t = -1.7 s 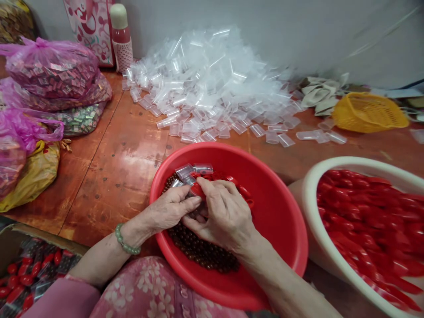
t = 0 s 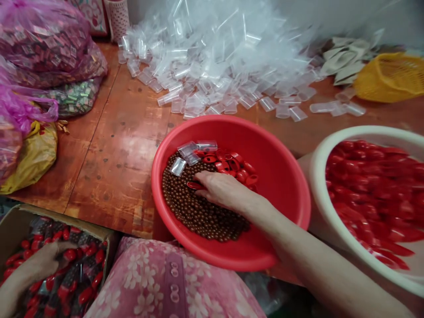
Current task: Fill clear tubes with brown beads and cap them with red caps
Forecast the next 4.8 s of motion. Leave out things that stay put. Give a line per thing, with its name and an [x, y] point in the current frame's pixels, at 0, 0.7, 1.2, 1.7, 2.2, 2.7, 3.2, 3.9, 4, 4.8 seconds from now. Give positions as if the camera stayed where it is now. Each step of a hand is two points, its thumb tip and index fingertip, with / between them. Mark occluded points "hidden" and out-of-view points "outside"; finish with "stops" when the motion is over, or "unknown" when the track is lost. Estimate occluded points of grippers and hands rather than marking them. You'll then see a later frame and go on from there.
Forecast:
clear plastic tube: [178, 166] [175, 173] [174, 187] [176, 189] [178, 191] [180, 194] [194, 181] [192, 176] [192, 178] [191, 173]
right hand: [197, 191]/[199, 187] [182, 177]/[176, 177] [182, 188]/[174, 185] [202, 179]/[199, 182] [187, 181]/[183, 183] [175, 203]/[167, 194] [193, 191]/[181, 179] [205, 186]/[187, 179] [209, 183]/[196, 176] [201, 180]/[198, 179]

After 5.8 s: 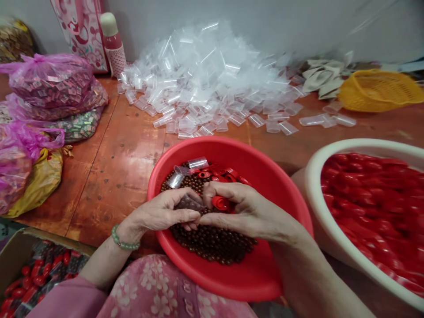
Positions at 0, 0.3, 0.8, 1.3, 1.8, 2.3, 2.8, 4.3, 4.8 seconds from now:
clear plastic tube: [190, 204] [184, 196] [198, 202] [198, 195] [194, 194] [195, 194] [190, 197] hidden hidden
red cap: [221, 203] [226, 188] [229, 200] [225, 198] [224, 188] [202, 181] [196, 185] hidden hidden
left hand: [206, 216]/[202, 210] [201, 214]/[203, 200] [228, 215]/[209, 205] [223, 209]/[215, 195] [208, 204]/[211, 192] [210, 203]/[213, 204] [209, 202]/[201, 210] [174, 219]/[177, 216] unknown
right hand: [198, 217]/[215, 215] [220, 194]/[207, 190] [239, 172]/[234, 172] [223, 203]/[214, 190] [227, 189]/[219, 179] [205, 183]/[199, 177] [200, 190]/[195, 189] [176, 237]/[166, 222] [188, 184]/[174, 180]

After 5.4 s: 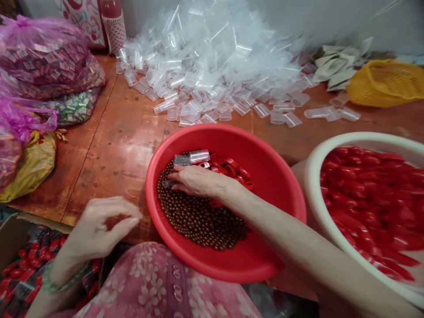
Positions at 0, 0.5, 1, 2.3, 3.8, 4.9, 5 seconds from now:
clear plastic tube: [169, 184] hidden hidden [190, 189] [195, 187] [190, 183] [187, 180]
red cap: hidden hidden hidden [247, 196] [234, 202] [232, 180] [229, 189]
left hand: [136, 219]/[142, 222] [177, 180]/[185, 171] [176, 180]/[185, 169] [204, 202]/[210, 187] [207, 200]/[209, 187] [214, 199]/[204, 181] [213, 195]/[202, 182]
right hand: [174, 187]/[173, 184] [181, 197]/[171, 188] [173, 201]/[170, 206] [212, 202]/[206, 197] [218, 208]/[215, 199] [238, 179]/[240, 172] [230, 187]/[233, 179]

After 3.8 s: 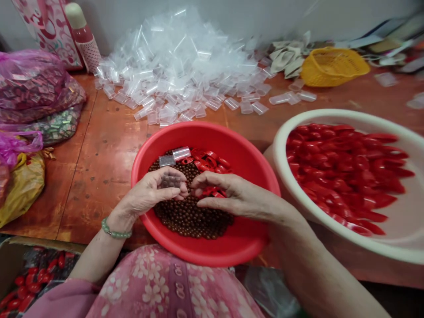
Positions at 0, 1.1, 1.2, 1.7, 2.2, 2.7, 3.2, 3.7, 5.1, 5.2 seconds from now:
clear plastic tube: [171, 183] [167, 180] [165, 178] [166, 183] [167, 183] [169, 188] [169, 188] [172, 191] [169, 191] [169, 198]
red cap: [209, 191] [200, 171] [200, 179] [194, 183] [189, 187] [167, 180] [162, 179] [164, 182] [158, 181] [157, 182]
left hand: [183, 193]/[185, 181] [187, 190]/[181, 176] [186, 187]/[179, 178] [191, 194]/[180, 187] [193, 197]/[183, 187] [191, 197]/[186, 203] [188, 195]/[177, 200] [188, 201]/[180, 203] [178, 190]/[174, 204] [167, 170]/[179, 197]
right hand: [197, 199]/[194, 191] [203, 170]/[205, 163] [200, 178]/[202, 170] [191, 194]/[171, 183] [188, 189]/[193, 184] [171, 181]/[175, 178] [177, 181]/[174, 178] [179, 187]/[175, 186] [164, 201]/[163, 175] [165, 201]/[163, 175]

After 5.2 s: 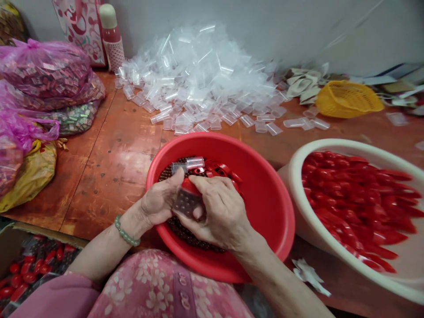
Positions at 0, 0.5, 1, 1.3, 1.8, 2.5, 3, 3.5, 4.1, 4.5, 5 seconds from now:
clear plastic tube: [188, 203] [141, 195] [108, 188] [92, 186] stops
red cap: [191, 185] [169, 198] hidden hidden hidden [104, 186] stops
clear plastic tube: [195, 163] [195, 163] [195, 163] [192, 161] [192, 183] [184, 193] [177, 202] [193, 188] [196, 179] [189, 187] [182, 174]
red cap: hidden hidden hidden hidden hidden hidden hidden hidden hidden [223, 171] [205, 180]
left hand: [195, 175]/[201, 204] [168, 192]/[177, 192] [126, 163]/[125, 167] [161, 124]/[162, 118] [167, 118]/[164, 116] [174, 144]/[176, 144] [182, 156]/[188, 149] [203, 195]/[205, 180] [207, 191]/[204, 184] [207, 190]/[198, 187] [204, 182]/[195, 175]
right hand: [183, 206]/[187, 180] [177, 210]/[168, 188] [201, 174]/[195, 171] [197, 162]/[191, 159] [198, 184]/[195, 182] [178, 205]/[174, 207] [181, 213]/[169, 200] [206, 194]/[195, 194] [209, 190]/[202, 188] [219, 174]/[222, 168] [220, 181]/[222, 173]

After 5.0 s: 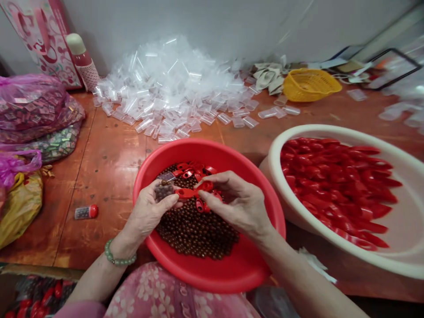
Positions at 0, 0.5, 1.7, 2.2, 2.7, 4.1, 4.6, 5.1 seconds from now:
clear plastic tube: [164, 190] [166, 192] [166, 191] [176, 198] [174, 196] [178, 198] [176, 198] [175, 193]
red cap: [187, 193] [182, 198] [192, 176] [193, 181] [184, 185] [187, 179] [185, 183] [190, 175]
left hand: [185, 196]/[178, 189] [187, 197]/[181, 189] [188, 202]/[186, 197] [192, 209]/[191, 199] [189, 207]/[196, 194] [188, 212]/[194, 206] [186, 206]/[188, 206] [186, 203]/[190, 201]
right hand: [201, 192]/[201, 184] [193, 203]/[176, 189] [192, 178]/[186, 164] [194, 182]/[188, 169] [186, 186]/[179, 174] [186, 181]/[181, 170] [186, 184]/[177, 176] [189, 177]/[184, 166]

